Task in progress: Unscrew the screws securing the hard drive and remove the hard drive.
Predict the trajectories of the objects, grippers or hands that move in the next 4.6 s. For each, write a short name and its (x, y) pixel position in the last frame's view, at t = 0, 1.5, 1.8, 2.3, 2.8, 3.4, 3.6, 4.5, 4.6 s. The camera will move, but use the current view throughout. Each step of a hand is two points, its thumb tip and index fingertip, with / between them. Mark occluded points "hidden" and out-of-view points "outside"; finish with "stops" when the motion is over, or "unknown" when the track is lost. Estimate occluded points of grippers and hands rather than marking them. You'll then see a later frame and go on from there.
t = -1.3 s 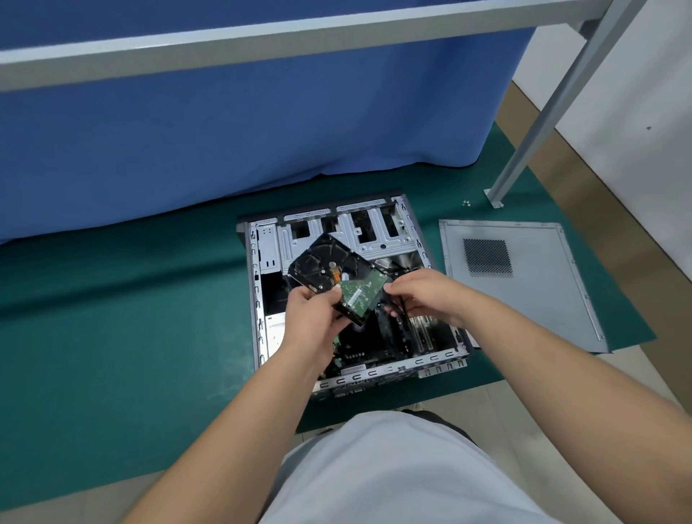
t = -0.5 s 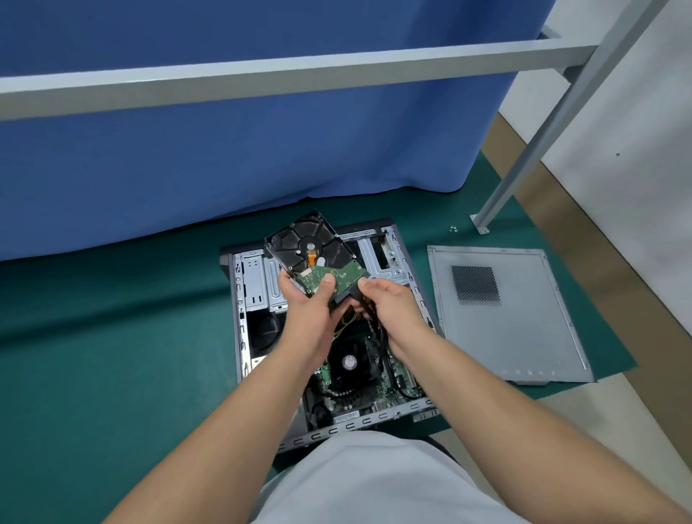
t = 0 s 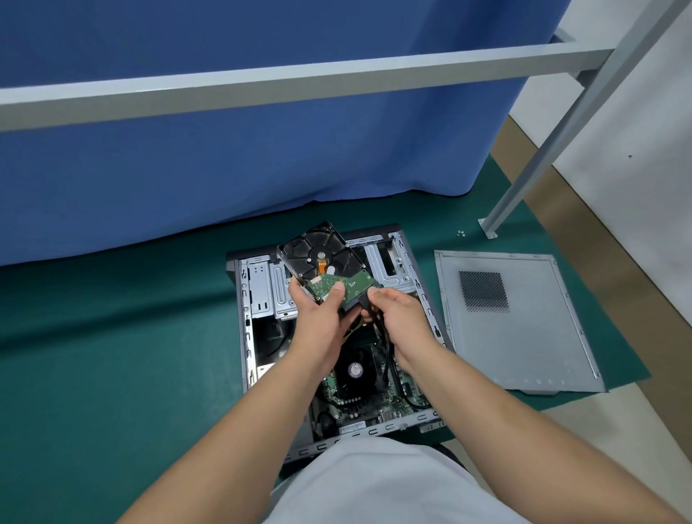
hard drive: (328, 267) (323, 273) (323, 277) (322, 277) (302, 278) (316, 280) (323, 277) (374, 270) (381, 268)
black SATA power cable: (364, 310) (354, 315) (355, 316) (355, 316) (354, 331) hidden hidden hidden hidden
left hand: (343, 286)/(309, 267) (340, 292)/(300, 278) (341, 293)/(302, 280) (340, 294)/(299, 283) (317, 294)/(288, 283) (318, 290)/(305, 277) (324, 277)/(316, 276) (341, 268)/(343, 268) (353, 263)/(354, 265)
right hand: (366, 292)/(361, 301) (358, 304)/(353, 317) (359, 304)/(354, 318) (357, 304)/(353, 320) (358, 327)/(354, 332) (358, 317)/(341, 274) (369, 306)/(348, 269) (373, 316)/(394, 280) (379, 317)/(401, 283)

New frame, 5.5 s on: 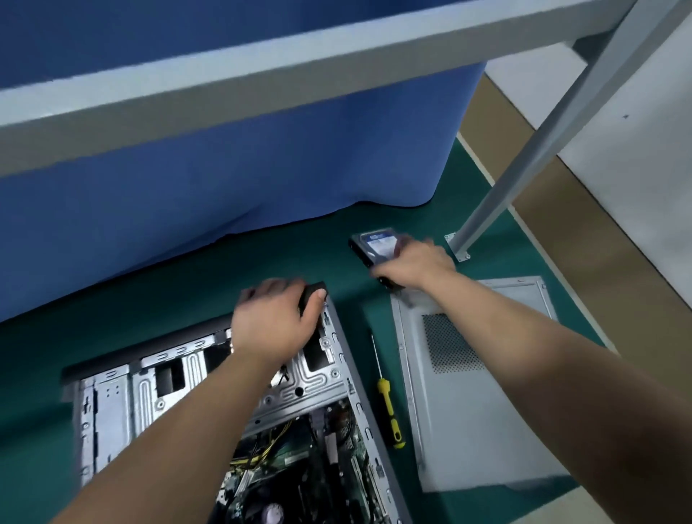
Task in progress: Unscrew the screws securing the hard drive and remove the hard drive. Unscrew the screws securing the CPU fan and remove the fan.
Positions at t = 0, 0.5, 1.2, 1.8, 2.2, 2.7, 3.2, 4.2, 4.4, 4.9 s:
hard drive: (382, 253) (382, 215) (390, 220) stops
black SATA data cable with white tag: hidden hidden (332, 442) (332, 442) (321, 449) (328, 413) (301, 390) (309, 377) (310, 383) (315, 377)
left hand: (317, 292)/(299, 300) (320, 299)/(297, 299) (320, 296)/(297, 295) (267, 428)/(273, 389) (250, 455)/(248, 404) (251, 455)/(251, 404) (250, 453)/(250, 400) (316, 468)/(315, 439) (333, 436)/(329, 416) (336, 420)/(332, 406)
right hand: (371, 267)/(395, 245) (369, 236)/(397, 215) (362, 291)/(370, 285) (320, 521)/(344, 485) (315, 495)/(329, 482) (314, 430)/(317, 415) (280, 392)/(257, 353) (272, 376)/(256, 333) stops

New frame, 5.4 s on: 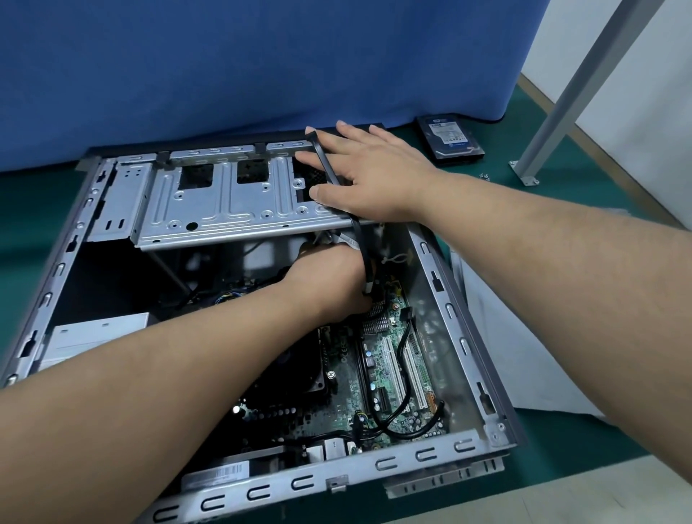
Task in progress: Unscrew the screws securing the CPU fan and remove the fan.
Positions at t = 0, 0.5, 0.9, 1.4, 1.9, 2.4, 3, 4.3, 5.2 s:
black SATA data cable with white tag: (358, 232) (357, 232) (355, 231) (357, 237) (356, 229) (233, 185) (232, 207) (231, 185) (331, 140)
left hand: (367, 295)/(362, 283) (366, 300)/(362, 283) (371, 304)/(362, 288) (372, 304)/(367, 293) (371, 311)/(362, 304) (284, 229)/(310, 251) (282, 229)/(275, 223) (242, 132)/(251, 173) (310, 55)/(327, 96)
right hand: (314, 185)/(300, 149) (314, 184)/(301, 148) (314, 185)/(302, 148) (315, 185)/(307, 157) (343, 135)/(340, 147) (294, 236)/(296, 217) (307, 252)/(289, 252) (265, 210)/(257, 234) (368, 168)/(379, 179)

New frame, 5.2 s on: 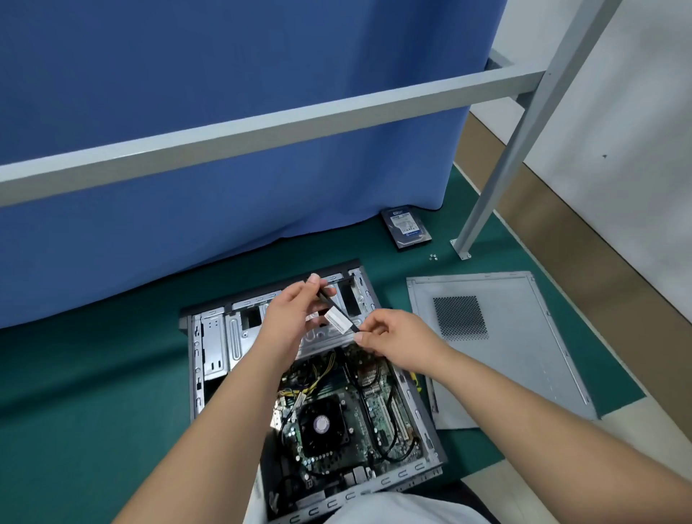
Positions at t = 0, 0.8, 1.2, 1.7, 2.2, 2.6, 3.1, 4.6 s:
black SATA data cable with white tag: (336, 316) (384, 239) (373, 234) (360, 237) stops
black SATA power cable: hidden hidden hidden hidden hidden hidden (377, 437) (262, 302)
left hand: (320, 275)/(329, 285) (330, 277)/(313, 275) (329, 277)/(312, 275) (330, 274)/(312, 272) (297, 367)/(298, 358) (281, 426)/(281, 421) (279, 427)/(280, 425) (230, 348)/(247, 347)
right hand: (357, 332)/(363, 332) (393, 246)/(402, 252) (378, 246)/(390, 246) (380, 267)/(381, 265) (379, 356)/(369, 323) (384, 414)/(377, 405) (402, 425)/(400, 428) (279, 312)/(258, 265)

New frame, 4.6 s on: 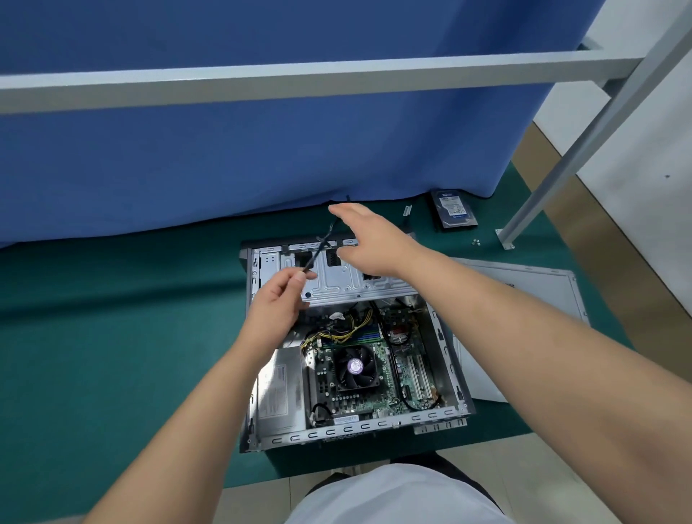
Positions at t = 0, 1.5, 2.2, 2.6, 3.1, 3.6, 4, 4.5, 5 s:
black SATA power cable: (320, 246) (225, 281) stops
yellow and green screwdriver: (438, 317) (438, 317) (438, 317) (436, 322) (447, 315) (424, 297) (399, 311) (394, 315) (403, 322)
left hand: (298, 273)/(312, 276) (256, 293)/(253, 277) (334, 284)/(339, 269) (358, 287)/(363, 270) (360, 287)/(364, 269) (364, 309)/(372, 274) (362, 341)/(362, 337) (363, 357)/(364, 335) (363, 381)/(364, 347)
right hand: (345, 250)/(331, 205) (410, 336)/(398, 284) (446, 278)/(435, 278) (452, 341)/(437, 336) (443, 324)/(444, 317) (451, 301)/(443, 301) (417, 296)/(422, 285) (396, 309)/(408, 286) (406, 317)/(415, 293)

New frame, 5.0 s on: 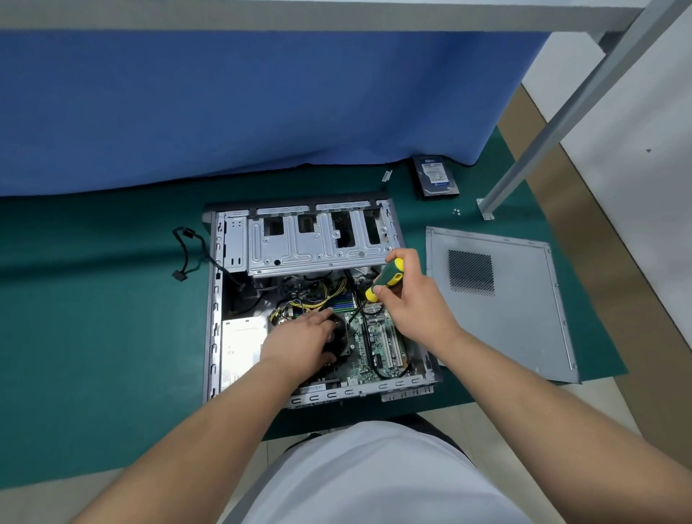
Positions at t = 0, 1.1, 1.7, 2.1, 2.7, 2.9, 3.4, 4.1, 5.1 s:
yellow and green screwdriver: (374, 292) (358, 306) (353, 303) (352, 301) (351, 301) (360, 300) (361, 297) (356, 303) (363, 308)
right hand: (377, 287)/(387, 262) (378, 301)/(357, 300) (357, 301)/(354, 282) (345, 303)/(350, 284) (353, 301)/(353, 281) (344, 269)/(370, 262) (342, 272)/(373, 266) (352, 295)/(353, 282) (378, 297)/(357, 309)

